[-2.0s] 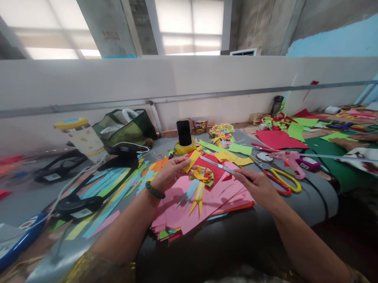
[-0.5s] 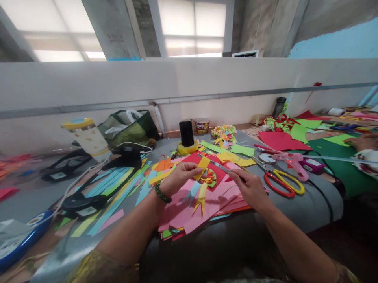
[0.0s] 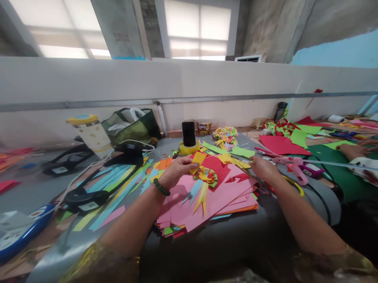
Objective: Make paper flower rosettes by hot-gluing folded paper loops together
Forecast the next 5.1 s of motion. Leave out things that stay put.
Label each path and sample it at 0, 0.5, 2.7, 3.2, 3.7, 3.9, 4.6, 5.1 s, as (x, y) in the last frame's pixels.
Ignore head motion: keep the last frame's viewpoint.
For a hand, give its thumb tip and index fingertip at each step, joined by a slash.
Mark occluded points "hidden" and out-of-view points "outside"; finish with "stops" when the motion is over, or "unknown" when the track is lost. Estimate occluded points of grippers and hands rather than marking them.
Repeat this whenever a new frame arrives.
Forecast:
small yellow paper strip: (198, 160) (205, 167) (223, 189) (223, 190) (224, 190) (224, 191) (225, 181) (223, 193)
slim metal craft knife: (243, 160) (252, 165) stops
pink hot glue gun: (295, 166) (295, 166) hidden (249, 181) (265, 169) (283, 157) (303, 165) (245, 180)
left hand: (203, 165)/(198, 170) (210, 172)/(201, 176) (217, 198)/(216, 204) (216, 200)/(215, 205) (216, 198)/(216, 204) (216, 197)/(215, 202) (219, 188)/(220, 193) (218, 199)/(215, 207)
right hand: (252, 163)/(249, 165) (210, 163)/(208, 154) unknown

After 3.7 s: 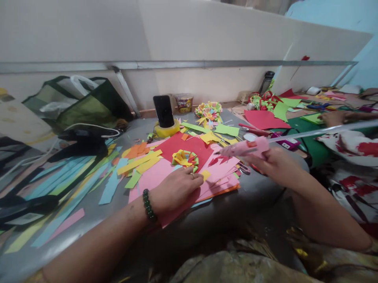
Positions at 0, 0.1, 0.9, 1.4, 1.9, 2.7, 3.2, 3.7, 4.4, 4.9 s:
small yellow paper strip: (205, 175) (204, 176) (204, 168) (204, 178) (204, 178) (205, 177) (204, 166) (205, 167) (204, 165) (203, 163)
pink hot glue gun: (248, 149) (268, 133) (285, 141) (225, 164) (226, 163) (273, 137) (282, 141) (274, 140) (281, 143) (281, 143)
left hand: (196, 185)/(196, 190) (195, 183)/(196, 188) (196, 176)/(199, 182) (198, 185)/(196, 192) (198, 188)/(195, 195) (197, 187)/(196, 194) (193, 174)/(199, 176) (192, 174)/(200, 175) (194, 183)/(203, 183) (197, 171)/(199, 174)
right hand: (240, 156)/(251, 168) (256, 139)/(263, 151) (271, 142)/(279, 152) (221, 172)/(229, 178) (221, 171)/(227, 175) (259, 143)/(264, 154) (270, 143)/(281, 151) (263, 143)/(275, 150) (209, 165)/(202, 174) (205, 166)/(204, 174)

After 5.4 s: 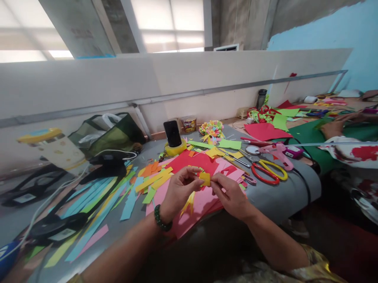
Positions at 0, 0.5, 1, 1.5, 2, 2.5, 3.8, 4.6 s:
small yellow paper strip: (204, 178) (204, 180) (205, 182) (204, 186) (205, 185) (176, 158) (190, 168) (193, 170)
red and yellow scissors: (263, 169) (263, 169) (263, 169) (263, 169) (263, 169) (260, 166) (258, 197) (240, 206)
left hand: (208, 180)/(201, 173) (209, 180)/(203, 183) (212, 183)/(202, 187) (208, 182)/(201, 186) (207, 181)/(202, 185) (177, 159)/(169, 159) (191, 169)/(185, 165) (193, 170)/(186, 166)
right hand: (210, 182)/(210, 190) (210, 183)/(210, 191) (204, 181)/(206, 183) (203, 179)/(207, 185) (218, 173)/(218, 176) (264, 172)/(262, 167) (265, 223)/(238, 178) (231, 231)/(216, 188)

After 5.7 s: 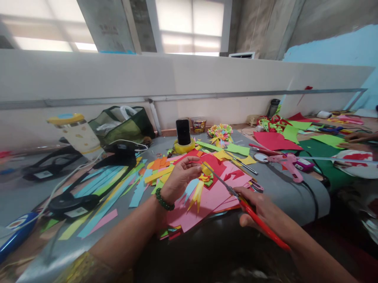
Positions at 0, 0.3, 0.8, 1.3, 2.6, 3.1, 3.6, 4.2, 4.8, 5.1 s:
small yellow paper strip: (207, 169) (206, 169) (203, 169) (201, 167) (202, 184) (188, 200) stops
pink hot glue gun: (288, 164) (288, 164) (288, 164) (288, 164) (288, 164) (258, 165) (229, 167) (214, 172) stops
red and yellow scissors: (248, 208) (248, 208) (266, 192) hidden (283, 184) stops
left hand: (206, 168)/(199, 161) (205, 168)/(197, 160) (203, 167)/(196, 157) (202, 166)/(196, 156) (207, 180)/(198, 184) (195, 198)/(185, 202) (195, 194)/(185, 202) (192, 195)/(186, 201) stops
right hand: (231, 217)/(227, 195) (228, 214)/(227, 196) (248, 184)/(249, 179) unknown

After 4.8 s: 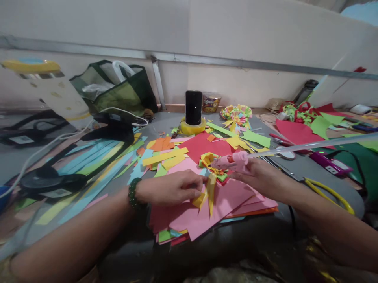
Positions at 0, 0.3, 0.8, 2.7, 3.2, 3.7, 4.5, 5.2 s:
small yellow paper strip: (199, 200) (199, 200) (199, 201) (200, 199) (198, 179) (199, 180) (202, 163) (202, 165)
pink hot glue gun: (234, 162) (232, 164) (234, 166) (339, 151) (335, 166) (334, 170) stops
left hand: (202, 193)/(193, 199) (202, 193)/(194, 198) (202, 194)/(193, 198) (209, 195)/(190, 194) (210, 176)/(193, 179) (209, 176)/(193, 175) (209, 175)/(199, 159) (206, 171)/(199, 165)
right hand: (225, 175)/(242, 181) (224, 175)/(240, 181) (226, 176)/(246, 183) (302, 158)/(307, 163) (319, 165)/(335, 181) (329, 173)/(350, 192) (206, 161)/(211, 157) (207, 164)/(208, 162)

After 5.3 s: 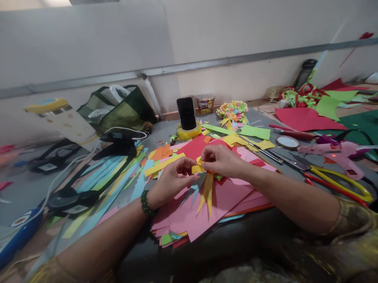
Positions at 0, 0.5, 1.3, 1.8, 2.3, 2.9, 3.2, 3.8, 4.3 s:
left hand: (200, 175)/(195, 169) (200, 173)/(198, 170) (199, 174)/(199, 172) (199, 172)/(197, 173) (197, 172)/(194, 172) (198, 171)/(202, 168) stops
right hand: (204, 166)/(203, 164) (210, 163)/(205, 166) (214, 169)/(203, 174) (215, 170)/(204, 175) (211, 162)/(206, 163) (216, 162)/(207, 167) (217, 163)/(207, 168) (216, 162)/(209, 166) (216, 163)/(210, 167)

